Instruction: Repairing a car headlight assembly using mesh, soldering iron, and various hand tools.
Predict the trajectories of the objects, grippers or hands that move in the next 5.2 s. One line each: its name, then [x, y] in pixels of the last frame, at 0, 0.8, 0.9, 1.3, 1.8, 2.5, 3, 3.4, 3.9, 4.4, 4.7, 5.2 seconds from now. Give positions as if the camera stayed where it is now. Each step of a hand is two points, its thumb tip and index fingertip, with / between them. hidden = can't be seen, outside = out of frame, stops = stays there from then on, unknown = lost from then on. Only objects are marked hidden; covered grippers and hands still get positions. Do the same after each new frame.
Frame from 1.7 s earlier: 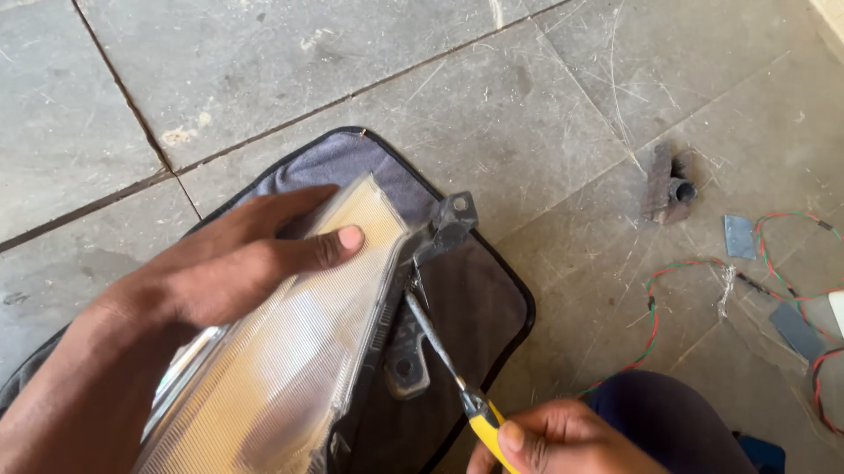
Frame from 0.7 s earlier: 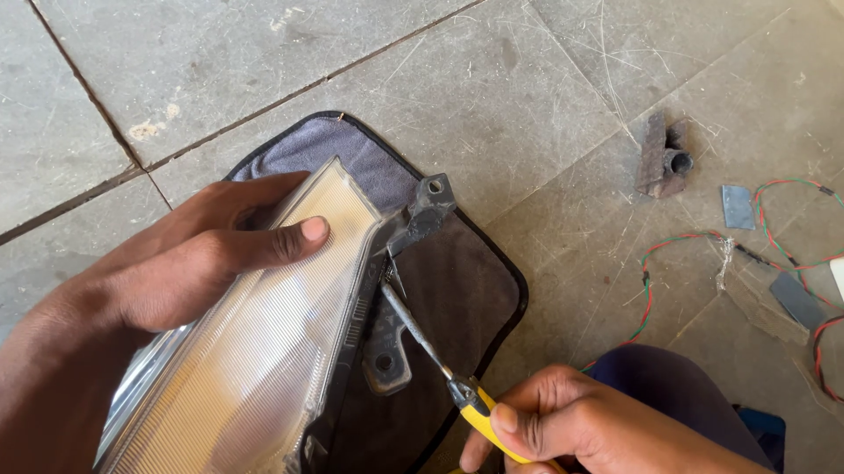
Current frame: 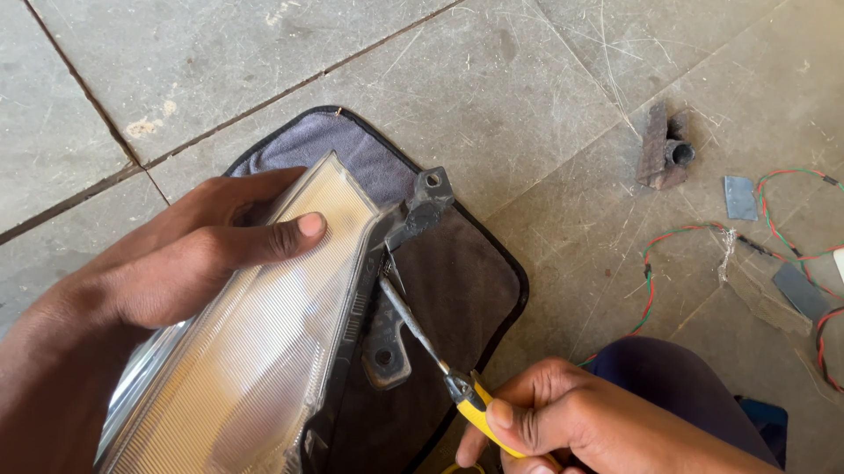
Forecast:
car headlight assembly: [244, 345] [241, 353] [239, 355] [236, 359] [234, 352] [233, 356] stops
left hand: [321, 220]/[317, 199] [314, 223]/[307, 197] [313, 223]/[305, 195] [313, 230]/[308, 197] [308, 230]/[304, 194] [308, 230]/[300, 194] [291, 215]/[286, 192] [269, 182]/[280, 197] [274, 185]/[278, 193] stops
right hand: [490, 426]/[479, 467] [485, 426]/[444, 452] [485, 430]/[445, 457] [492, 436]/[466, 463] [494, 438]/[469, 465] [484, 408]/[442, 437] [483, 412]/[446, 440] [483, 412]/[447, 442] [484, 409]/[446, 438] [488, 399]/[455, 433] [486, 398]/[455, 432] [476, 417]/[439, 446]

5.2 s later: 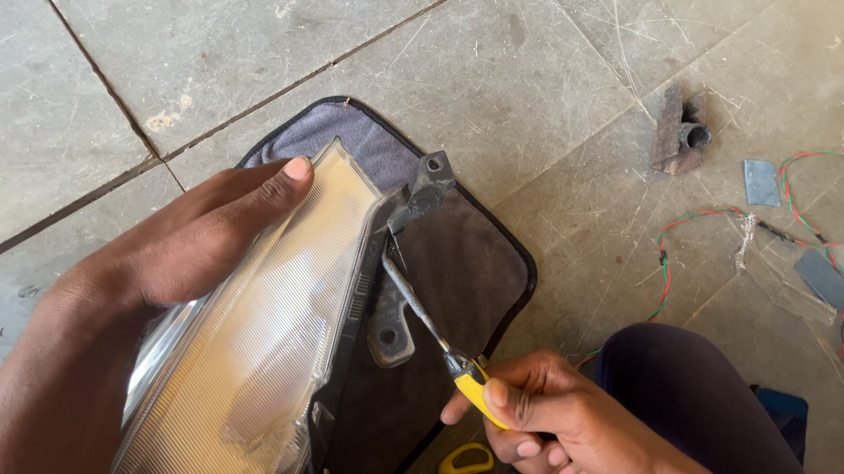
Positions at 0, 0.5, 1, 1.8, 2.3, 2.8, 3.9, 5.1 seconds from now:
right hand: [494, 396]/[457, 424] [502, 398]/[465, 424] [493, 409]/[454, 422] [495, 401]/[460, 412] [499, 393]/[461, 423] [501, 419]/[466, 437] [488, 408]/[451, 432] [493, 395]/[456, 419]

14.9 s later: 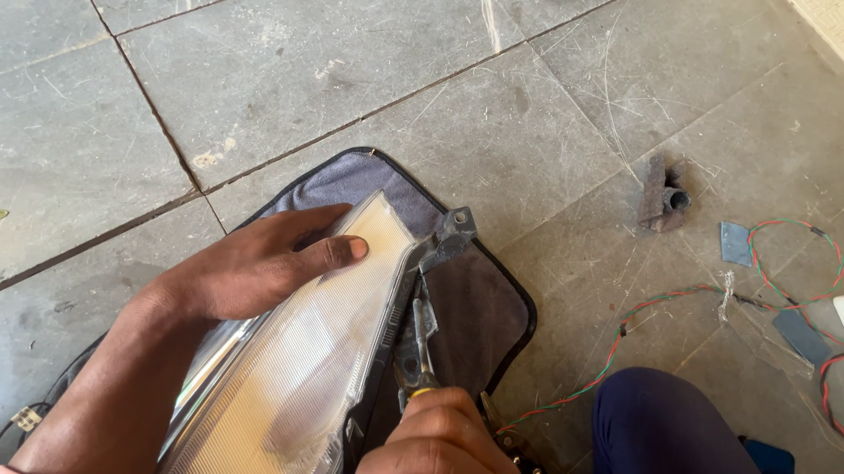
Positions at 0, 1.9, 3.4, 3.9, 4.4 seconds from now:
car headlight assembly: [301, 362] [291, 363] [284, 366] stops
yellow soldering iron: hidden [428, 421] hidden [480, 420] [475, 421]
left hand: [353, 243]/[336, 220] [348, 246]/[336, 225] [340, 253]/[325, 230] stops

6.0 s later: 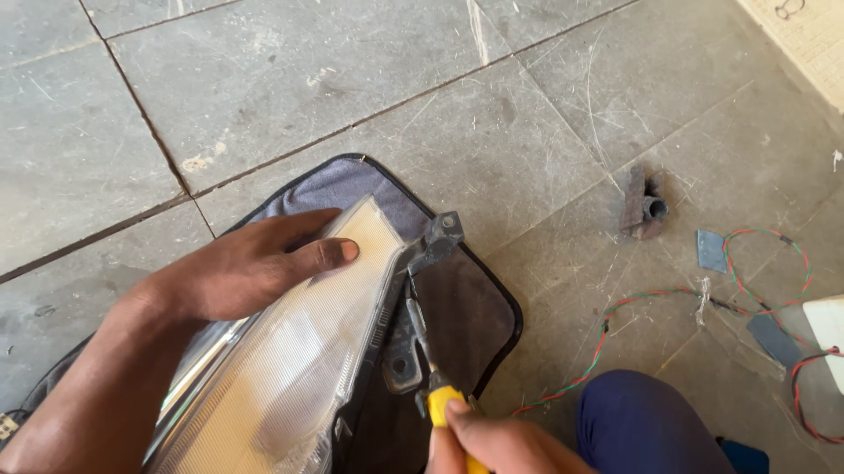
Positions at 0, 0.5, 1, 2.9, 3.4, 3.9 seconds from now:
car headlight assembly: [287, 366] [284, 361] [283, 339] [283, 369] [281, 377] [283, 368]
yellow soldering iron: [443, 398] [446, 399] [701, 303] [631, 275] stops
left hand: [354, 243]/[324, 220] [349, 240]/[322, 217] [348, 252]/[323, 221] [353, 234]/[334, 201] [356, 237]/[332, 206] [354, 233]/[329, 211]
right hand: [453, 412]/[476, 424] [452, 422]/[454, 453] [719, 313]/[706, 320] unknown

